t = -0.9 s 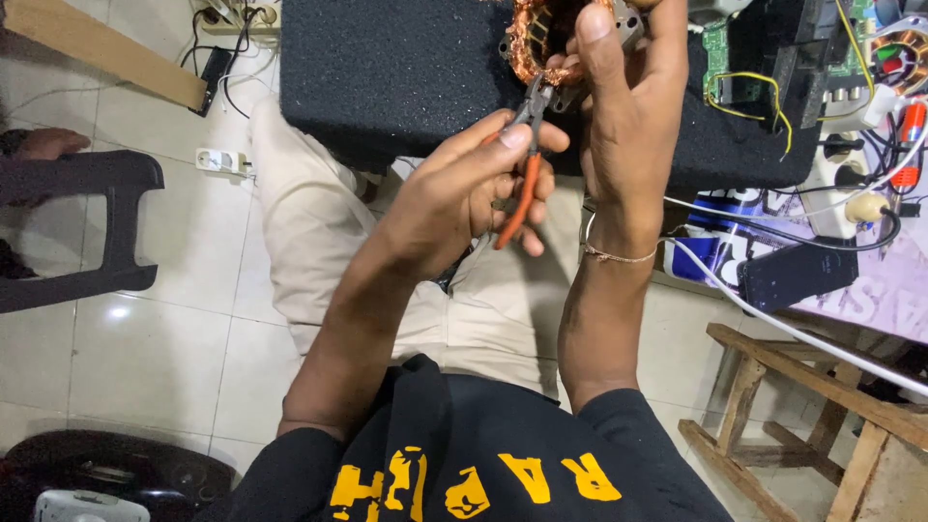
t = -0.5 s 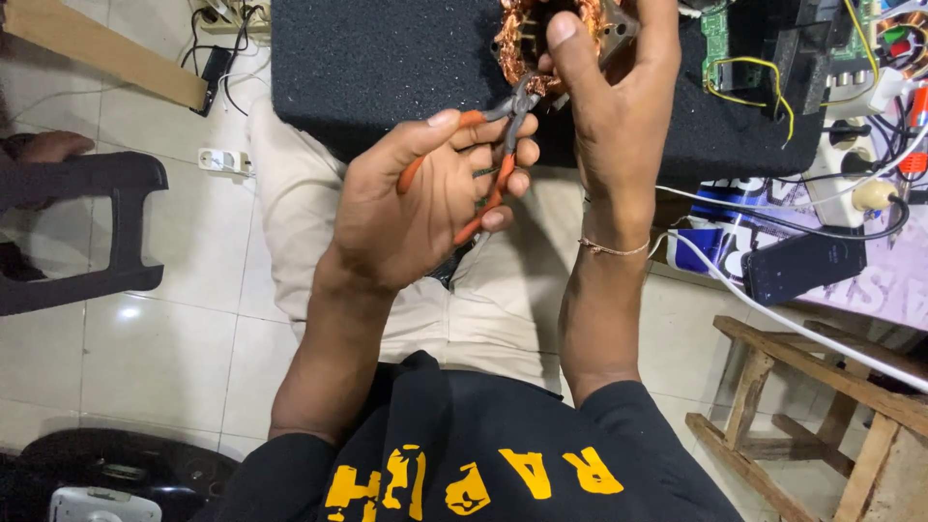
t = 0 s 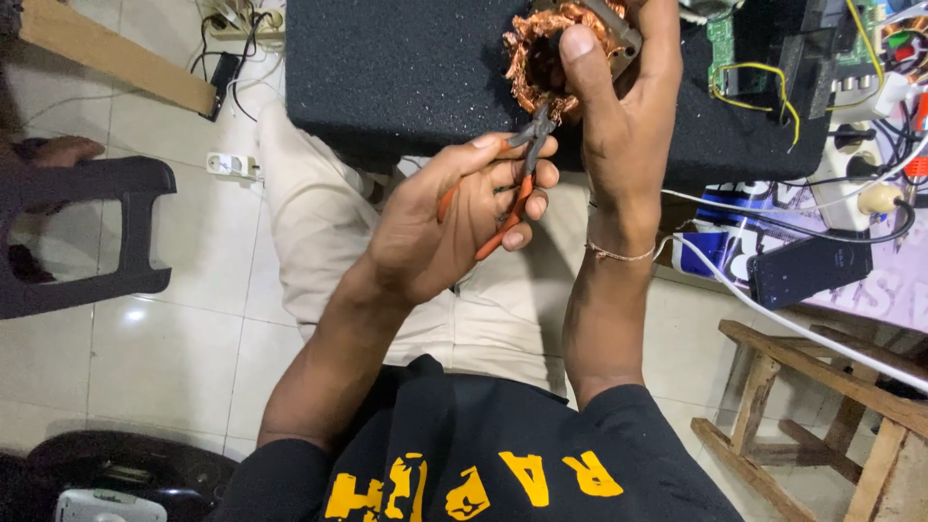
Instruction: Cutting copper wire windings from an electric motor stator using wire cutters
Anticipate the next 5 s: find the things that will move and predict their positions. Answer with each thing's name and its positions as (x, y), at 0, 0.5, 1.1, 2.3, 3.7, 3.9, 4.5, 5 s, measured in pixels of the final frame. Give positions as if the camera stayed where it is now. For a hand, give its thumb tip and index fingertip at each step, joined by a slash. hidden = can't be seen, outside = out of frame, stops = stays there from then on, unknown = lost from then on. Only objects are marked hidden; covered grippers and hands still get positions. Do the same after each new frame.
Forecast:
orange-handled wire cutters: (513, 168) (524, 168) (534, 155) (542, 157) (540, 170) (540, 171) (551, 180) (554, 172)
motor stator with copper windings: (568, 58) (569, 61) (581, 53) (589, 47) (588, 59) (589, 58) (589, 65) (585, 76)
left hand: (483, 141)/(551, 144) (494, 138)/(562, 150) (505, 145)/(563, 136) (549, 182)/(562, 146) (513, 141)/(590, 165) (509, 138)/(593, 166) (541, 167)/(597, 168) (543, 151)/(583, 199)
right hand: (573, 40)/outside (638, 21)/outside (681, 15)/outside (583, 40)/outside (587, 47)/outside (591, 49)/outside (587, 59)/(605, 7) (576, 69)/(597, 10)

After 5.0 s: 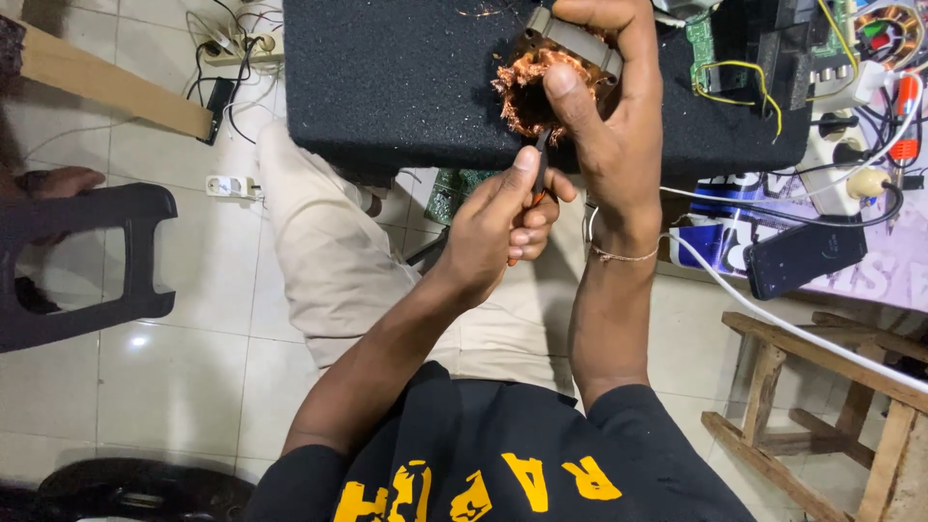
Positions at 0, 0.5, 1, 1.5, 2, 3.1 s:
left hand: (525, 154)/(568, 199) (540, 163)/(550, 206) (549, 167)/(553, 201) (542, 163)/(549, 203) (538, 166)/(549, 203) (548, 172)/(565, 204)
right hand: (547, 74)/(564, 16) (555, 68)/(573, 7) (554, 64)/outside (556, 70)/outside (552, 74)/outside (597, 46)/(563, 16)

